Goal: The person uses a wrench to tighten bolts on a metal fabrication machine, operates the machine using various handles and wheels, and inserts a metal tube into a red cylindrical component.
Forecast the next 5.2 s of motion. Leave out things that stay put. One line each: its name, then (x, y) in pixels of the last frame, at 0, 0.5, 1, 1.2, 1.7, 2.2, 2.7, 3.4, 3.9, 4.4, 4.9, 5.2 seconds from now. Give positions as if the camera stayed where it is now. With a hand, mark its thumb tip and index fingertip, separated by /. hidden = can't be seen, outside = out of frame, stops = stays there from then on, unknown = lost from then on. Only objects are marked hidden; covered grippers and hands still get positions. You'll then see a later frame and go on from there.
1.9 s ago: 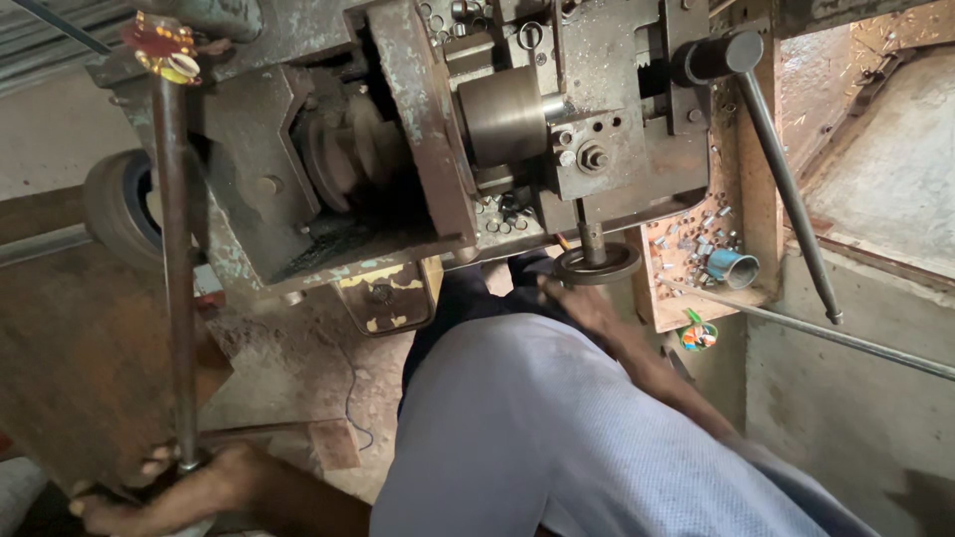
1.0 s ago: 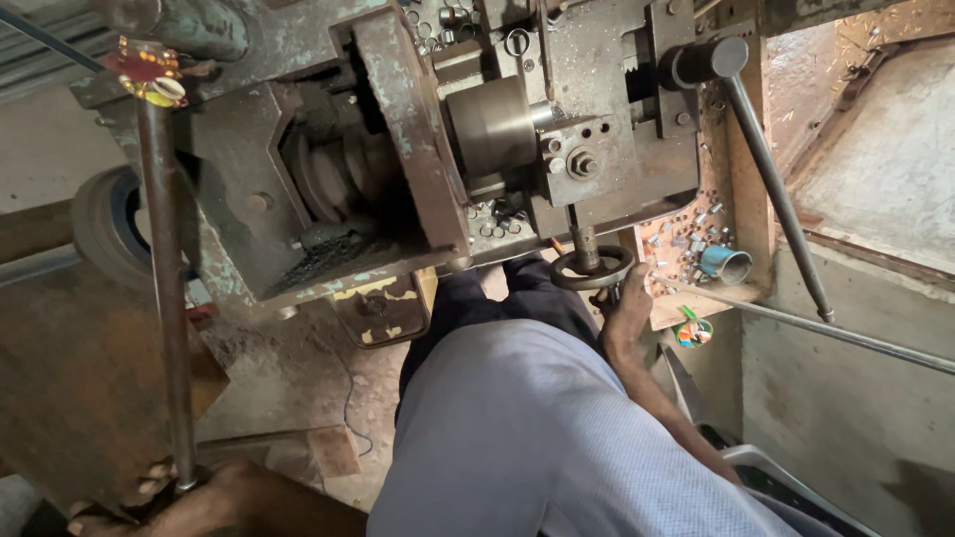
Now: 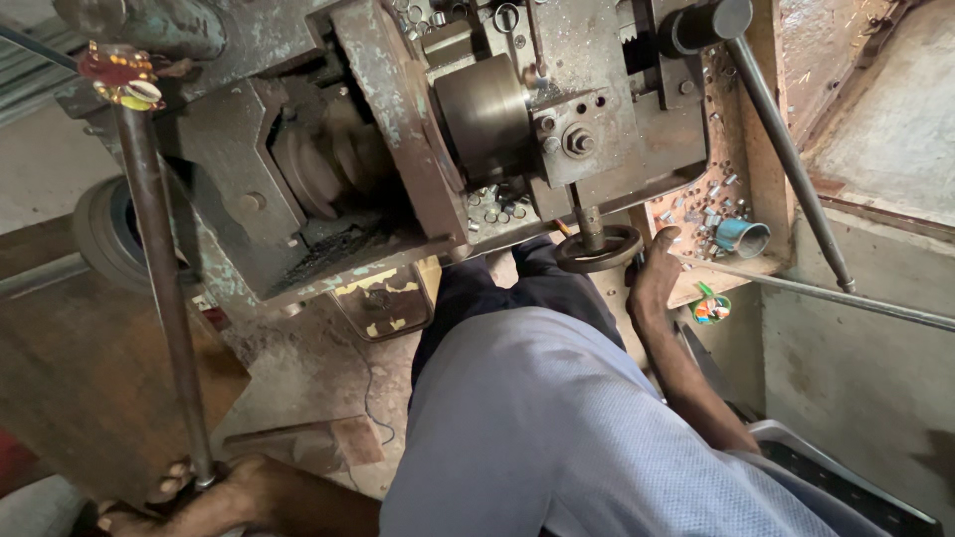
left hand: (109, 518)/(116, 486) (105, 526)/(106, 497) (183, 484)/(124, 520) (160, 504)/(89, 516) (108, 534)/(99, 488) (99, 529)/(127, 489) (130, 531)/(114, 491) (94, 534)/(94, 496) (186, 481)/(99, 523) (85, 524)/(100, 491) (93, 527)/(109, 486) (96, 529)/(102, 487)
right hand: (671, 229)/(643, 271) (611, 254)/(605, 252) (582, 253)/(576, 248) (565, 284)/(563, 279) (579, 274)/(575, 288) (662, 244)/(621, 277) (665, 241)/(629, 279) (613, 277)/(602, 284) (561, 262)/(563, 259) (565, 279)/(565, 280) (654, 247)/(613, 276) (660, 242)/(621, 279)

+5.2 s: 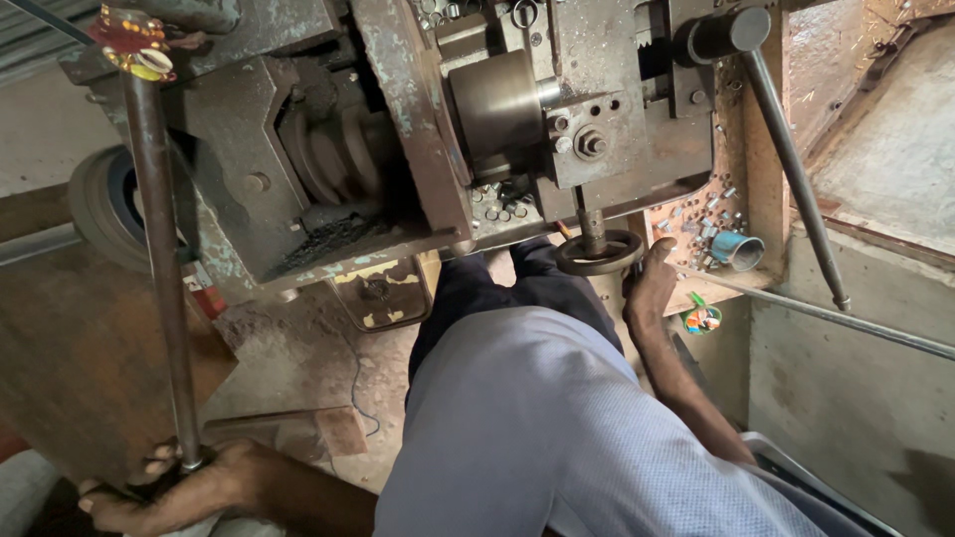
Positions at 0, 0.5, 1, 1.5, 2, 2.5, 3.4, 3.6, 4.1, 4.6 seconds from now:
long steel lever with knob: (166, 273) (168, 277) (174, 271) (173, 272) (172, 276) (174, 270) (167, 259) (168, 270) (186, 267) (180, 276)
left hand: (97, 507)/(103, 466) (93, 508)/(109, 475) (146, 499)/(102, 495) (101, 504)/(96, 470) (94, 508)/(98, 473) (102, 501)/(104, 466) (106, 503)/(104, 459) (125, 508)/(97, 483) (159, 497)/(96, 494) (97, 504)/(104, 469)
right hand: (672, 241)/(630, 277) (567, 267)/(573, 269) (564, 277)/(577, 278) (591, 280)/(580, 280) (621, 253)/(598, 271) (677, 240)/(634, 276) (565, 251)/(573, 247) (618, 260)/(613, 273) (574, 258)/(574, 257) (570, 274)/(571, 270)

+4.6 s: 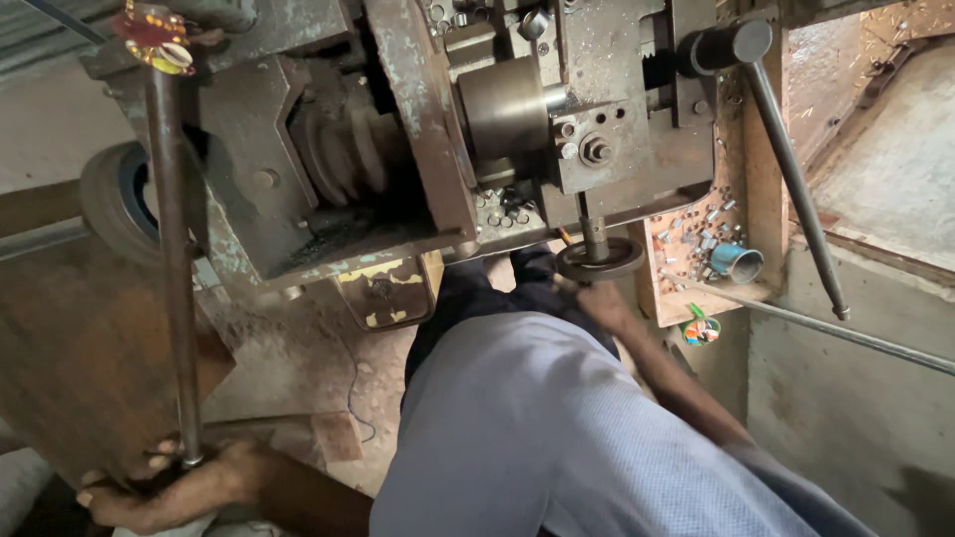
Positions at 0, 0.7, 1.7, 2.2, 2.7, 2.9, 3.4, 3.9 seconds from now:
long steel lever with knob: (178, 268) (161, 268) (165, 262) (179, 263) (166, 265) (163, 272) stops
left hand: (88, 499)/(95, 464) (103, 501)/(116, 469) (92, 499)/(94, 455) (178, 446)/(116, 488) (85, 495)/(97, 453) (86, 502)/(114, 459) (85, 501)/(129, 476) (91, 504)/(137, 472)
right hand: (570, 277)/(570, 273) (671, 242)/(627, 273) (605, 258)/(600, 265) (585, 254)/(583, 252) (597, 262)/(596, 256) (578, 275)/(570, 282) (668, 243)/(627, 278) (672, 232)/(636, 273)

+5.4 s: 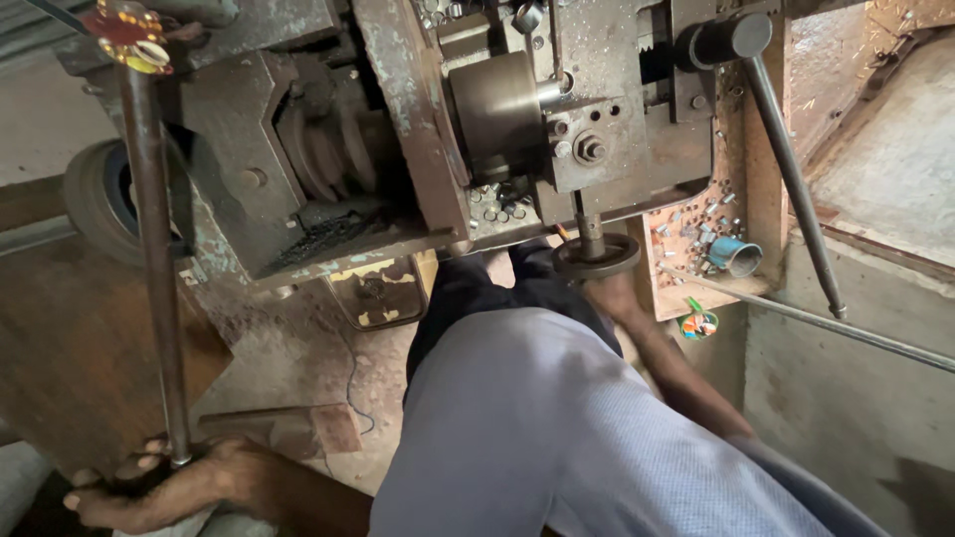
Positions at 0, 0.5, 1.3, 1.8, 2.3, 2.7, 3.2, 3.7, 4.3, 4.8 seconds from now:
long steel lever with knob: (160, 268) (155, 280) (159, 276) (151, 266) (146, 252) (148, 259) (145, 261) (142, 258) (131, 259) (149, 247)
dark metal handwheel: (595, 255) (592, 255) (597, 246) (595, 245) (596, 244) (593, 247) (594, 245) (597, 241) (585, 233) (572, 235)
left hand: (75, 503)/(81, 464) (79, 503)/(110, 474) (87, 507)/(121, 473) (89, 511)/(90, 467) (89, 501)/(82, 462) (67, 503)/(87, 463) (71, 501)/(74, 456) (74, 502)/(80, 459) (71, 505)/(76, 458) (94, 476)/(106, 442)
right hand: (585, 267)/(578, 254) (655, 246)/(615, 268) (633, 244)/(606, 262) (597, 277)/(594, 287) (554, 271)/(561, 264) (566, 270)/(567, 260) (658, 233)/(619, 264) (651, 229)/(622, 264) (577, 273)/(578, 283) (546, 271)/(551, 269)

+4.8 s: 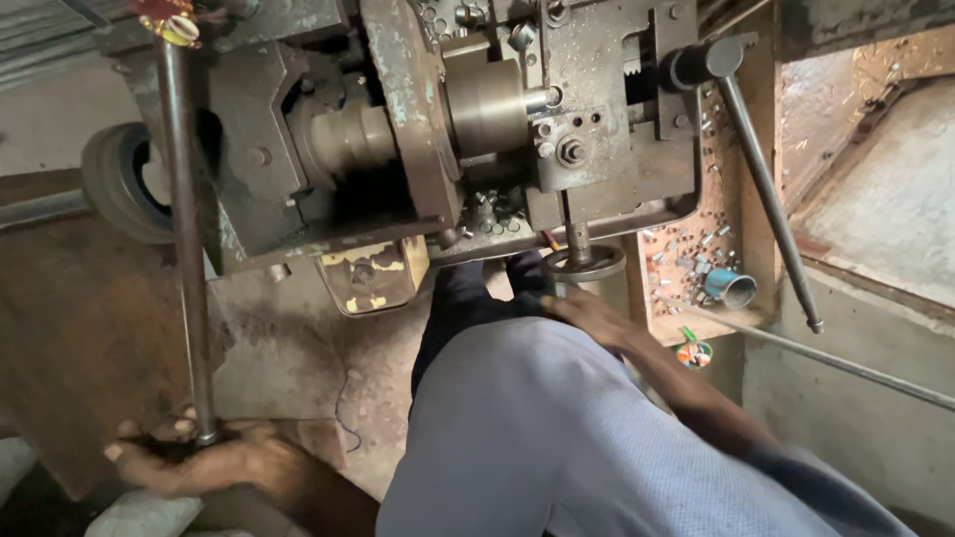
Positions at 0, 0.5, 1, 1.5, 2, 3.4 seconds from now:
long steel lever with knob: (188, 245) (146, 249) (119, 308) (120, 378) (143, 326) (143, 326)
dark metal handwheel: (583, 263) (540, 278) stops
left hand: (110, 456)/(124, 426) (192, 376)/(186, 362) (196, 380)/(217, 372) (243, 369)/(247, 341) (352, 395)/(364, 345) outside
right hand: (555, 299)/(560, 299) (592, 259)/(616, 254) outside (562, 24)/(566, 12) (501, 214)/(504, 203) (513, 278)/(512, 267)

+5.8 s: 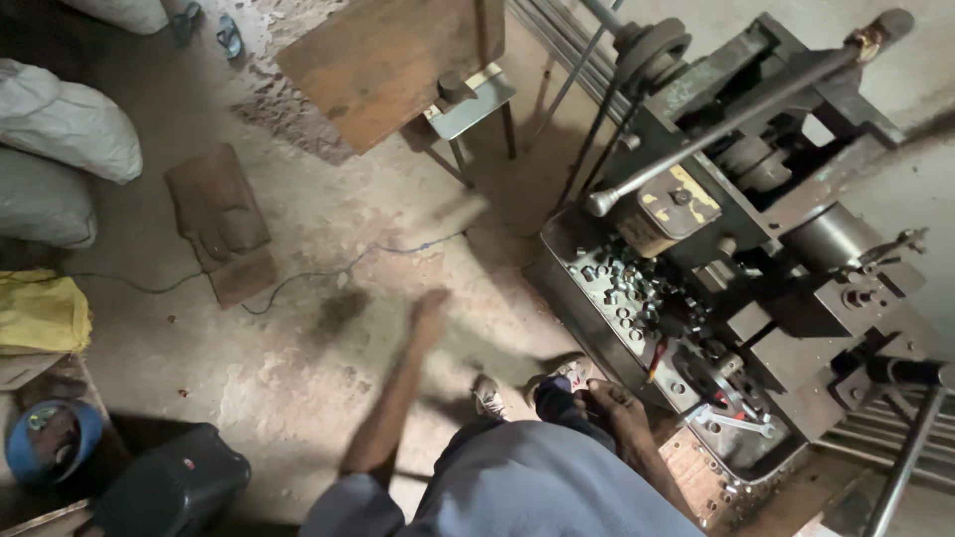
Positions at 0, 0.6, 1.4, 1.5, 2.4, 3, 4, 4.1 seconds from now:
short shiny metal tube: hidden hidden (784, 342) (795, 350) (618, 320) (621, 326) (708, 347) (719, 354)
tool with red cylindrical handle: (727, 400) (727, 400) (727, 400) (727, 400) (713, 414) (704, 423) (728, 492) (772, 480)
left hand: (452, 303)/(455, 280) (383, 221)/(377, 204) (769, 335)/(772, 342) (776, 340)/(777, 350) (612, 322)/(619, 317) (612, 316)/(621, 321) (696, 353)/(714, 330) (705, 362)/(726, 339)
right hand: (594, 387)/(589, 389) (625, 439)/(624, 448) (630, 470)/(627, 473) (628, 469)/(625, 474) (697, 389)/(698, 396) (696, 414)/(702, 412) (683, 486)/(699, 487) (722, 479)/(736, 473)

